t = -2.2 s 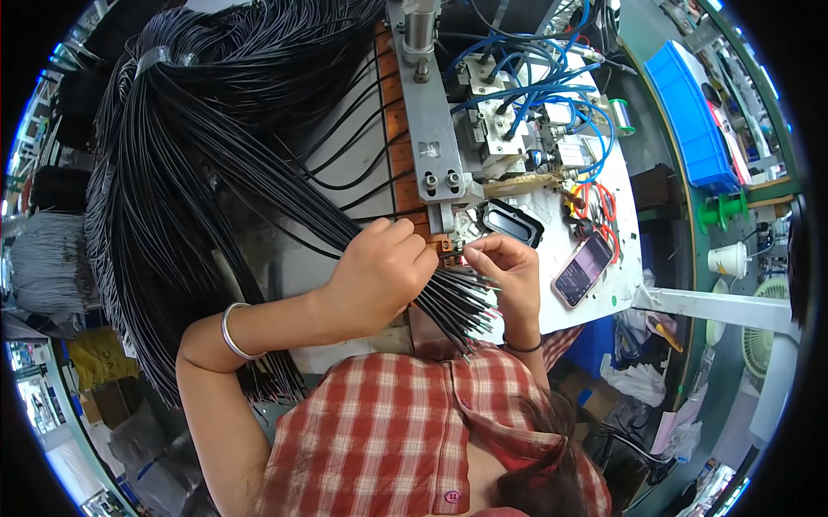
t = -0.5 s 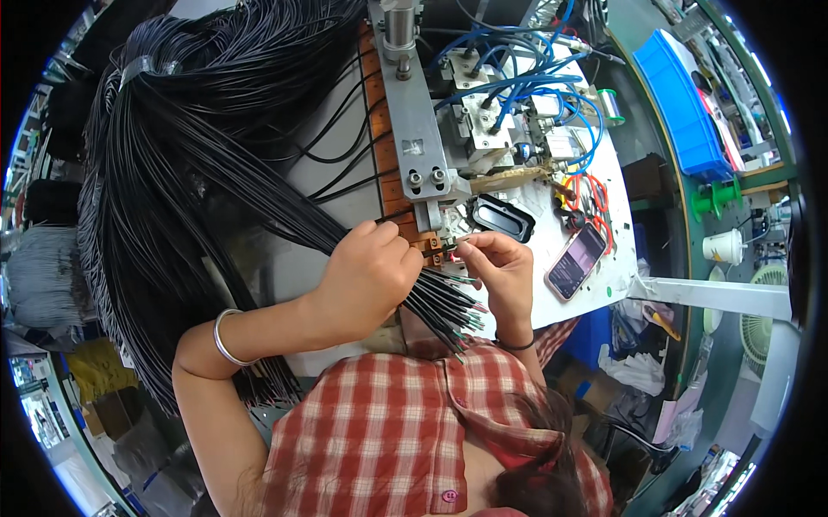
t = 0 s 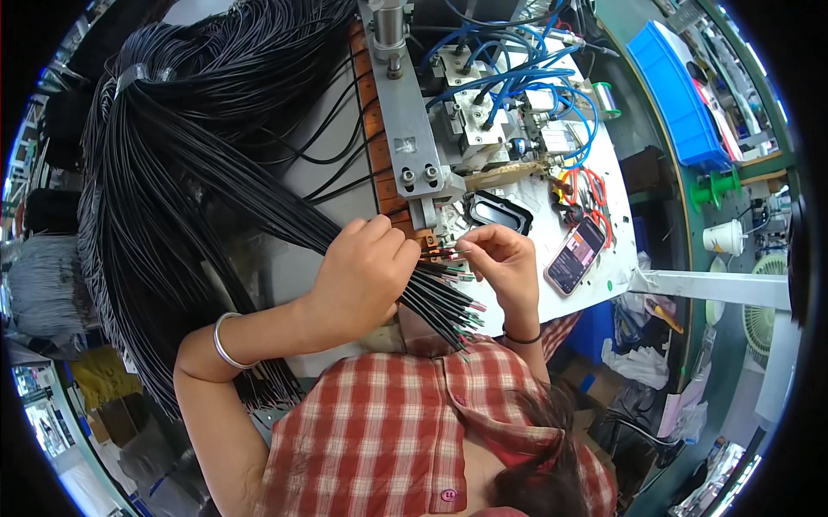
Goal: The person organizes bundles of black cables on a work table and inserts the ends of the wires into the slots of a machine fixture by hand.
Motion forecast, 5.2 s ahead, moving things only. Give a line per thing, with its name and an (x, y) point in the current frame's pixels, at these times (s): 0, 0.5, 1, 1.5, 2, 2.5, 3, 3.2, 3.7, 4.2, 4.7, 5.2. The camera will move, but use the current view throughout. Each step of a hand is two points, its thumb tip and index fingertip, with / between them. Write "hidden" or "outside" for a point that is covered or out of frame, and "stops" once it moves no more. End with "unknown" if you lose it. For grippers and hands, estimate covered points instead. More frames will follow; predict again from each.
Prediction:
bunch of black cables with stripped ends: (292, 217) (295, 215) (297, 213) (295, 217) (292, 216) (293, 216) (294, 215) (295, 216) (291, 212) (293, 208) (285, 206) (278, 208)
left hand: (392, 278)/(399, 266) (390, 278)/(405, 264) (384, 274)/(395, 265) (380, 283)/(400, 269) (389, 272)/(395, 268) (384, 275)/(397, 267) (383, 276)/(399, 262) (381, 280)/(398, 265) (381, 282)/(402, 264) (388, 272)/(406, 260) (379, 266)/(386, 264) (376, 275)/(407, 249)
right hand: (459, 251)/(459, 245) (457, 249)/(458, 249) (448, 243)/(448, 247) (453, 249)/(451, 247) (450, 255)/(451, 255) (450, 241)/(451, 247) (448, 247)/(446, 241) (452, 246)/(450, 245) (449, 249)/(452, 251) (450, 236)/(452, 247) (453, 247)/(458, 250) (527, 256)/(528, 247)

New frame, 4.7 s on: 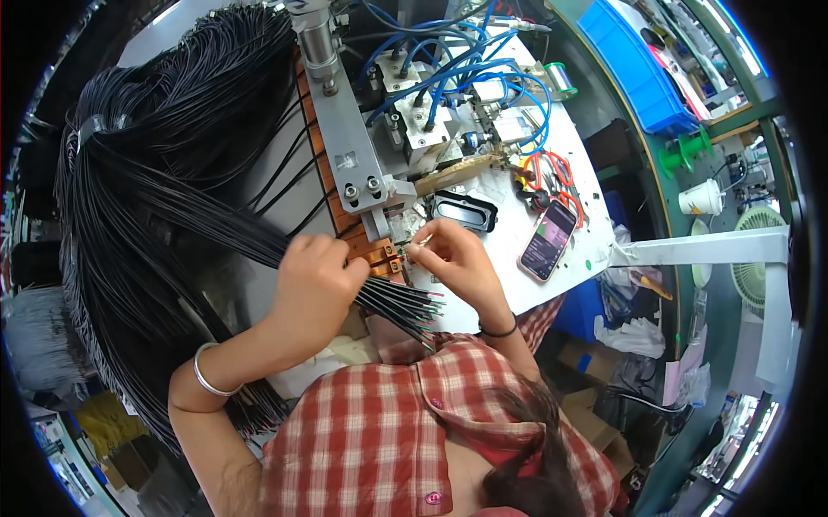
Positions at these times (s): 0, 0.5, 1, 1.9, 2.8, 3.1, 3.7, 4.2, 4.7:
left hand: (344, 280)/(350, 278) (340, 290)/(366, 261) (336, 288)/(353, 268) (342, 289)/(361, 272) (349, 295)/(361, 280) (348, 290)/(357, 282) (346, 290)/(364, 275) (348, 294)/(376, 261) (347, 293)/(363, 278)
right hand: (416, 251)/(422, 253) (487, 250)/(486, 242) (403, 252)/(398, 249) (406, 248)/(413, 255) (411, 260)/(409, 256) (412, 264)/(410, 261) (409, 252)/(410, 256) (420, 256)/(418, 247) (415, 273)/(414, 266)

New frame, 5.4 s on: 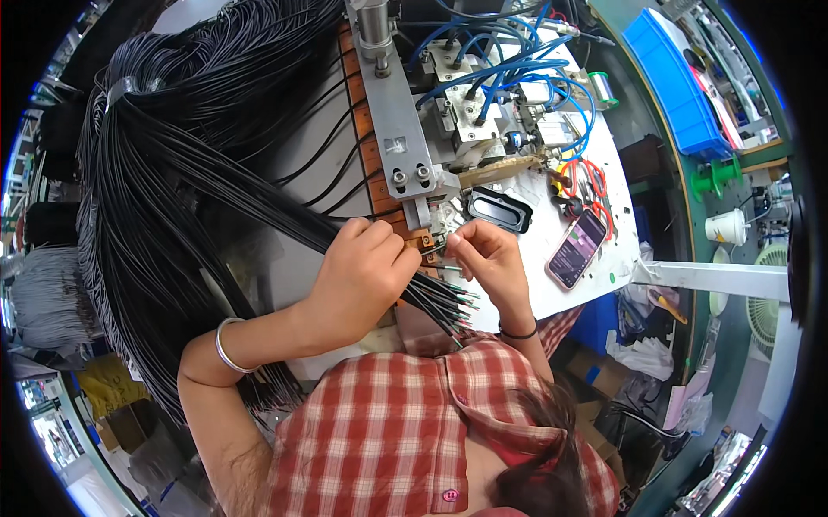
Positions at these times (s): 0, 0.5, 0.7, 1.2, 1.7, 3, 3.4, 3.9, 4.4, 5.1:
bunch of black cables with stripped ends: (292, 220) (288, 211) (291, 211) (289, 212) (288, 211) (290, 217) (282, 215) (296, 213) (290, 208) (291, 203)
right hand: (449, 238)/(452, 248) (443, 242)/(444, 251) (445, 244)/(445, 248) (445, 250)/(445, 244) (446, 260)/(446, 257) (450, 244)/(452, 236) (453, 251)/(453, 247) (453, 251)/(457, 253) (450, 236)/(451, 243) (451, 245)/(450, 236)

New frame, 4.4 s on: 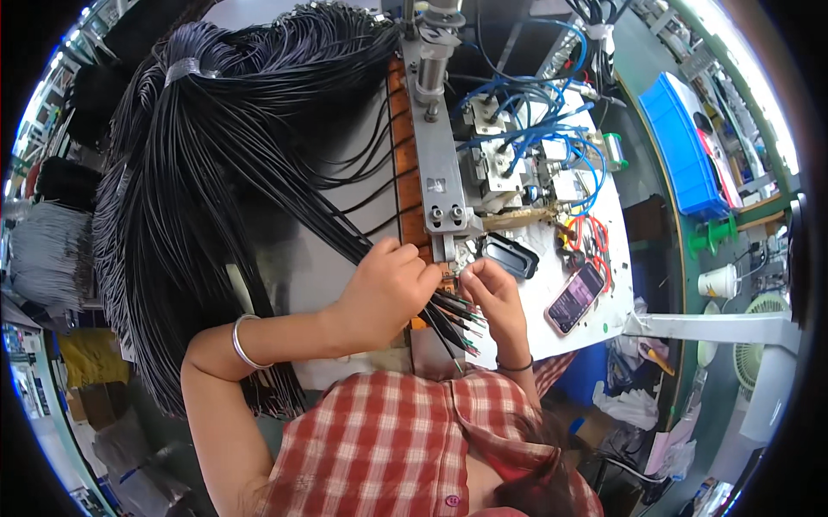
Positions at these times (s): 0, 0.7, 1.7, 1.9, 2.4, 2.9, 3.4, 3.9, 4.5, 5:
left hand: (412, 293)/(418, 288) (405, 296)/(427, 280) (420, 296)/(429, 290) (414, 292)/(422, 285) (397, 300)/(413, 290) (402, 290)/(417, 281) stops

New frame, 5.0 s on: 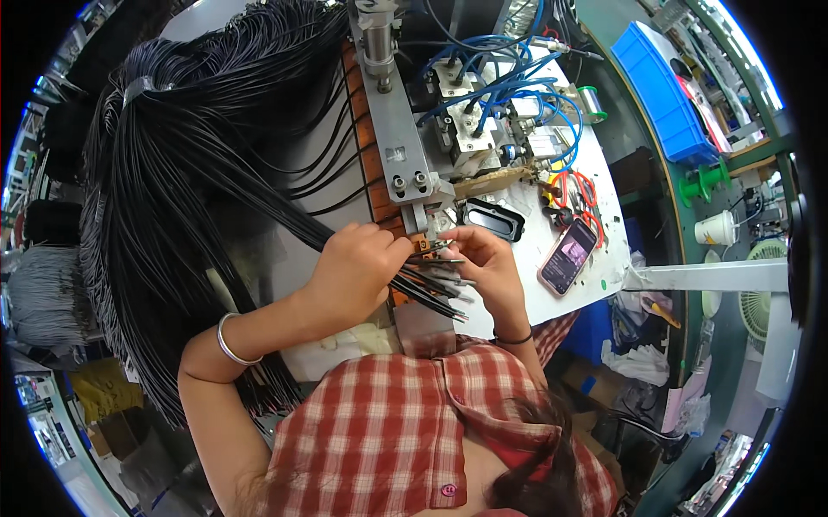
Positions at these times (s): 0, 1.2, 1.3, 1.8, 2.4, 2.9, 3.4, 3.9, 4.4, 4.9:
bunch of black cables with stripped ends: (291, 217) (297, 214) (295, 214) (296, 210) (308, 245) (310, 266) (302, 248) (318, 248) (289, 227) (278, 209)
large tied bundle of black cables: (204, 119) (204, 119) (204, 119) (204, 119) (213, 103) (193, 100) (213, 92) (222, 95) (200, 120) (200, 120)
left hand: (386, 274)/(392, 264) (386, 271)/(396, 264) (383, 272)/(393, 265) (391, 286)/(408, 265) (326, 43)/(315, 30) (304, 32)/(299, 24) outside (289, 49)/(271, 41) (336, 270)/(336, 267) (382, 263)/(409, 243)
right hand: (446, 244)/(445, 238) (438, 248)/(442, 256) (437, 247)/(441, 255) (448, 233)/(433, 238) (352, 298)/(332, 290) (337, 311)/(342, 312) (338, 303)/(329, 303) (347, 296)/(327, 298) (464, 276)/(432, 281) (460, 245)/(456, 234)

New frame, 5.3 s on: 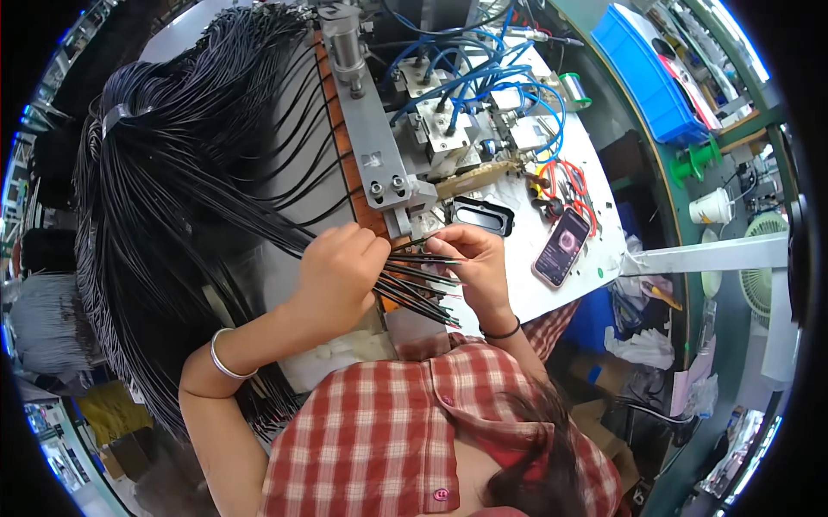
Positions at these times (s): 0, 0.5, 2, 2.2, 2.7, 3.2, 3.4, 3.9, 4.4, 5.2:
bunch of black cables with stripped ends: (269, 226) (287, 231) (279, 231) (288, 233) (287, 233) (280, 236) (283, 233) (283, 227) (289, 234) (288, 234)
left hand: (366, 276)/(378, 261) (385, 285)/(386, 277) (372, 281)/(377, 275) (374, 286)/(388, 280) (372, 278)/(383, 271) (376, 279)/(382, 275) (375, 278)/(385, 270) (368, 281)/(385, 269) (381, 283)/(392, 277) (382, 281)/(385, 276)
right hand: (434, 243)/(434, 240) (435, 253)/(438, 253) (429, 261)/(428, 259) (433, 254)/(436, 258) (429, 253)/(430, 254) (435, 253)/(431, 251) (437, 257)/(431, 254) (438, 262)/(434, 259) (434, 248)/(440, 256) (434, 255)/(432, 251)

